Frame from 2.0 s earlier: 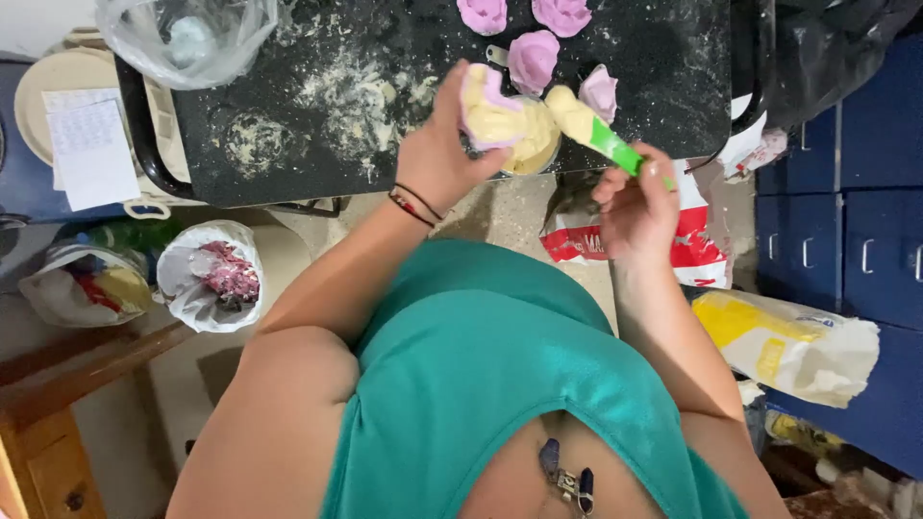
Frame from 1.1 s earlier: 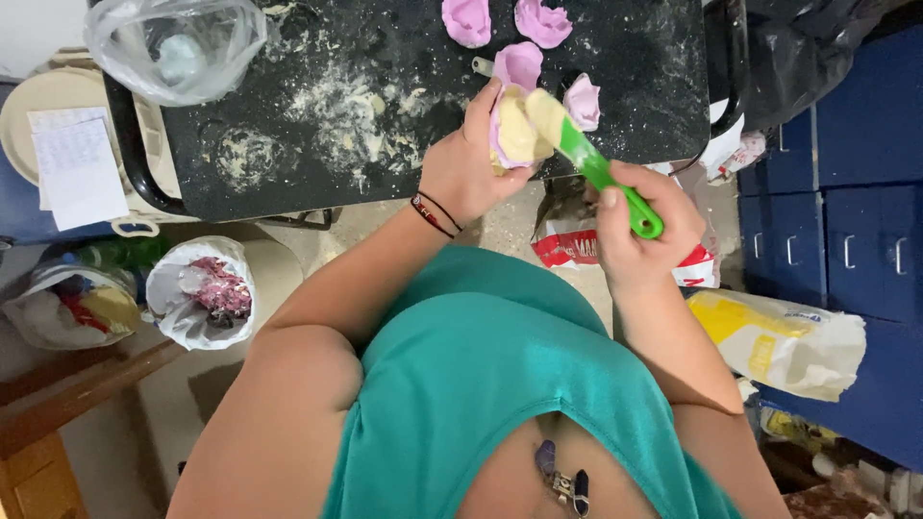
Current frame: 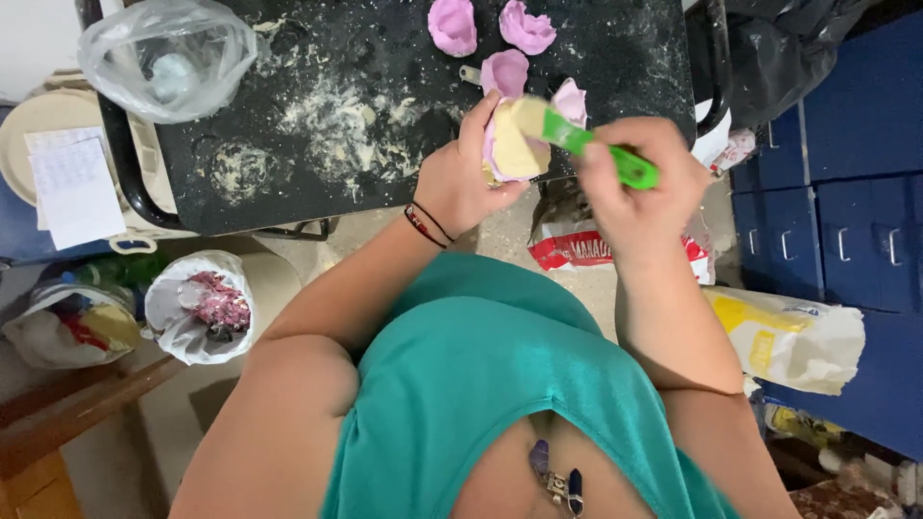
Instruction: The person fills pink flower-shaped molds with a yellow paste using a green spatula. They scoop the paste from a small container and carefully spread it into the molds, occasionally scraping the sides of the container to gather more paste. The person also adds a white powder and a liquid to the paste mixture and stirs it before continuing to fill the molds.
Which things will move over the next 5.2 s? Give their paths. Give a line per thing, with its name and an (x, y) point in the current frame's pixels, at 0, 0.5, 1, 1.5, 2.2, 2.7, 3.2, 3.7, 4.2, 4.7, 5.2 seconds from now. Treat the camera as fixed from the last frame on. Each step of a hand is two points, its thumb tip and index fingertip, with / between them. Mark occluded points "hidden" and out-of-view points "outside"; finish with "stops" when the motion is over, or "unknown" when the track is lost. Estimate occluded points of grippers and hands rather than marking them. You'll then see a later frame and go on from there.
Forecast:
green spatula: (583, 144) (631, 119) (518, 179) (537, 167) (571, 171) (579, 144) (587, 140) (604, 102) (602, 128) (595, 175) (595, 175)
pink flower-shaped mold: (513, 140) (487, 131) (454, 127) (427, 110) (509, 138) (511, 140) (510, 134) (517, 138) (514, 136) (505, 131) (507, 129)
left hand: (521, 185)/(491, 96) (496, 171)/(452, 87) (473, 161)/(431, 98) (453, 144)/(397, 77) (519, 180)/(489, 92) (520, 182)/(491, 94) (516, 175)/(490, 87) (519, 184)/(501, 92) (517, 181)/(495, 90) (517, 177)/(485, 85) (519, 174)/(488, 84)
right hand: (592, 139)/(595, 142) (665, 130)/(665, 129) (522, 186)/(518, 167) (573, 172)/(558, 168) (579, 184)/(582, 174) (591, 151)/(590, 142) (597, 149)/(597, 140) (632, 98)/(628, 95) (629, 128)/(623, 118) (622, 190)/(618, 177) (623, 195)/(619, 178)

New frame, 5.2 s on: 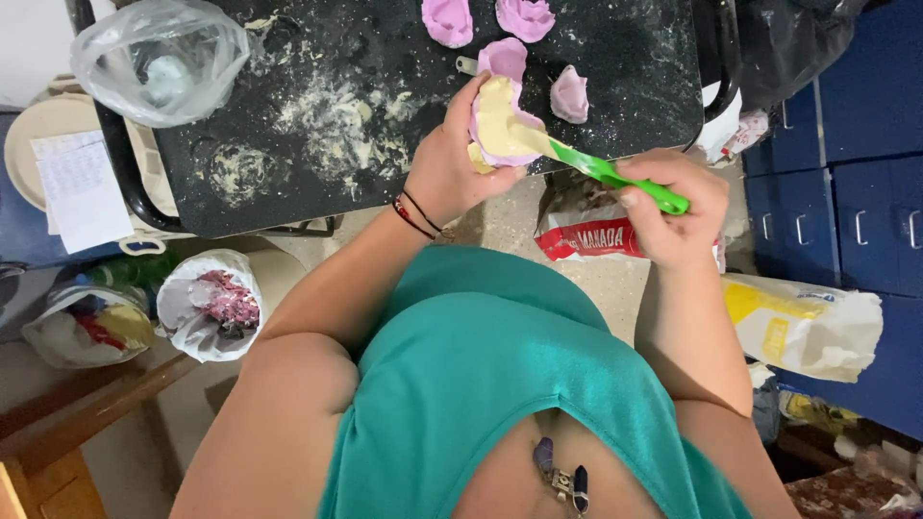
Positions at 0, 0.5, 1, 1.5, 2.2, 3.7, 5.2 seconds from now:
green spatula: (597, 169) (643, 154) (530, 153) (538, 154) (538, 154) (538, 154) (538, 168)
pink flower-shaped mold: (503, 124) (503, 118) (518, 37) (631, 13) (624, 30) stops
pink flower-shaped mold: (524, 17) (524, 17) (524, 17) hidden hidden (597, 128) (447, 138)
left hand: (518, 170)/(484, 78) (520, 165)/(480, 72) (522, 88)/outside (622, 53)/outside (578, 41)/outside (598, 169)/(590, 69) (474, 171)/(441, 121)
right hand: (626, 189)/(621, 172) (686, 186)/(684, 159) (540, 162)/(548, 143) (632, 185)/(655, 160) (645, 187)/(664, 169) (601, 153)/(599, 131) (576, 164)/(559, 159)

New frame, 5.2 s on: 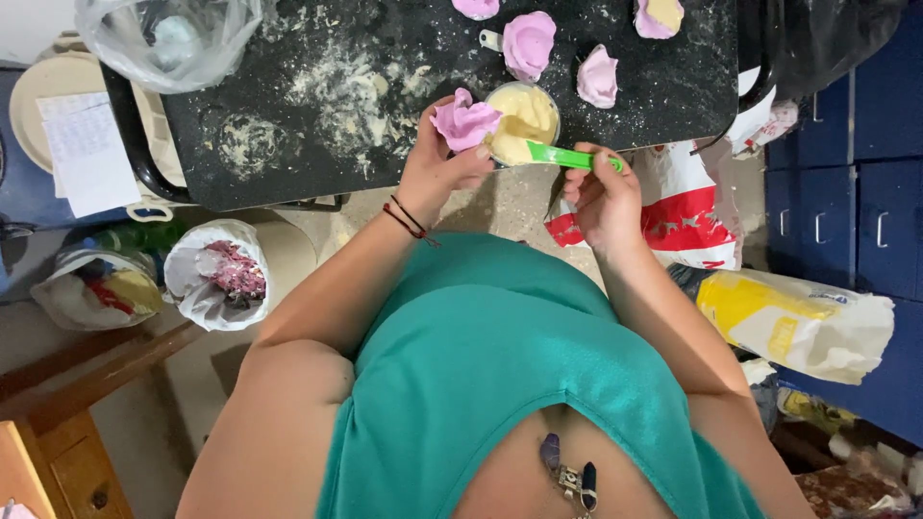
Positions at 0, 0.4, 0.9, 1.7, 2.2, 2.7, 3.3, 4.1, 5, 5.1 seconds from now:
green spatula: (557, 156) (596, 135) (569, 175) (608, 158) (546, 147) (549, 126) (555, 126) stops
pink flower-shaped mold: (464, 121) (482, 115) (505, 124) (489, 117) (431, 116) (498, 143) stops
left hand: (491, 158)/(458, 102) (505, 153)/(459, 73) (529, 165)/(482, 84) (520, 155)/(466, 80) (462, 146)/(399, 86) (514, 176)/(476, 105) (514, 179)/(486, 105) (512, 176)/(481, 105) stops
right hand: (597, 154)/(579, 148) (636, 146)/(630, 129) (581, 198)/(585, 183) (629, 183)/(630, 164) (550, 153)/(550, 139) (557, 120)/(555, 117) (570, 118)/(566, 114) stops

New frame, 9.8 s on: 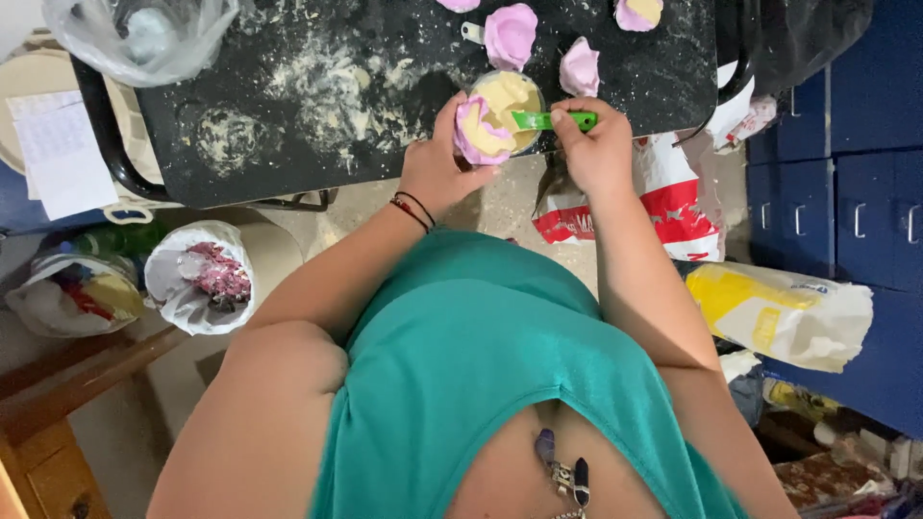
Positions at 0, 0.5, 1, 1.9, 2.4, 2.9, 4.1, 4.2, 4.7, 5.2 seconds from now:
green spatula: (545, 121) (543, 123) (546, 121) (545, 121) (538, 125) (565, 171) (543, 150) (541, 147) (575, 130) (551, 155)
pink flower-shaped mold: (483, 133) (484, 137) (482, 134) (482, 135) (484, 134) (488, 136) (465, 118) (463, 114) (448, 108) (493, 112)
left hand: (494, 169)/(461, 97) (498, 175)/(467, 98) (499, 173)/(465, 96) (492, 171)/(461, 96) (502, 169)/(464, 93) (508, 180)/(476, 89) (486, 151)/(457, 91) (481, 146)/(454, 90) (478, 141)/(427, 69) (517, 152)/(469, 75)
right hand: (557, 111)/(553, 112) (560, 117)/(555, 112) (560, 112)/(557, 108) (561, 112)/(557, 109) (548, 123)/(547, 113) (577, 173)/(579, 165) (541, 156)/(539, 140) (550, 152)/(547, 139) (614, 132)/(595, 132) (561, 168)/(562, 159)

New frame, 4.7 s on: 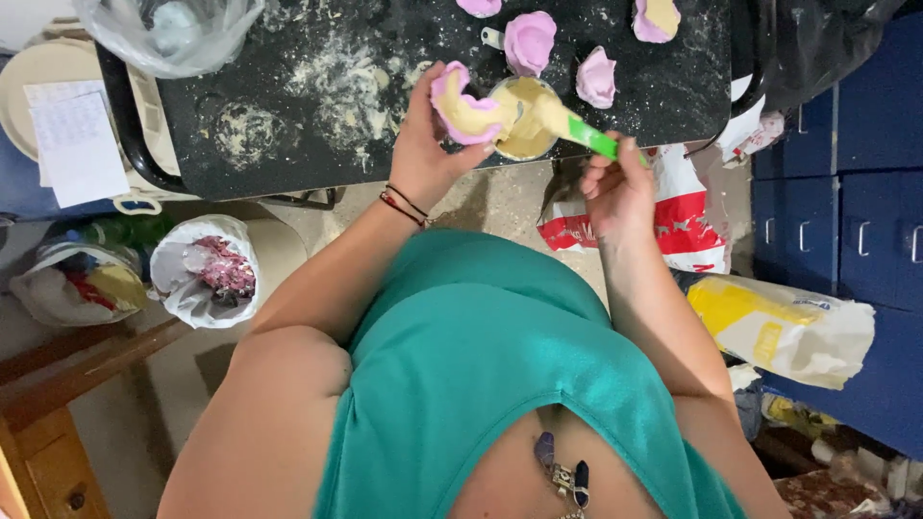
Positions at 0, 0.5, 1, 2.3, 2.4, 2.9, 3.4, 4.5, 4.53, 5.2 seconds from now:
green spatula: (588, 136) (569, 157) (593, 148) (641, 103) (596, 106) (544, 160) (584, 142) (609, 165) (618, 165) (660, 134)
pink flower-shaped mold: (466, 108) (509, 114) (512, 119) (499, 112) (466, 96) (469, 104) (455, 92) (503, 112) (504, 113) (506, 101)
left hand: (494, 141)/(447, 69) (531, 154)/(488, 76) (531, 164)/(492, 81) (520, 160)/(491, 76) (497, 135)/(451, 59) (492, 133)/(460, 81) (487, 128)/(434, 55) (520, 159)/(489, 66) (520, 159)/(489, 66) (525, 145)/(491, 54)
right hand: (627, 139)/(609, 137) (578, 170)/(580, 160) (620, 166)/(616, 155) (682, 105)/(669, 105) (632, 102)/(622, 100) (555, 168)/(551, 154) (614, 149)/(598, 143) (627, 188)/(632, 171) (631, 188)/(636, 171) (694, 152)/(692, 137)

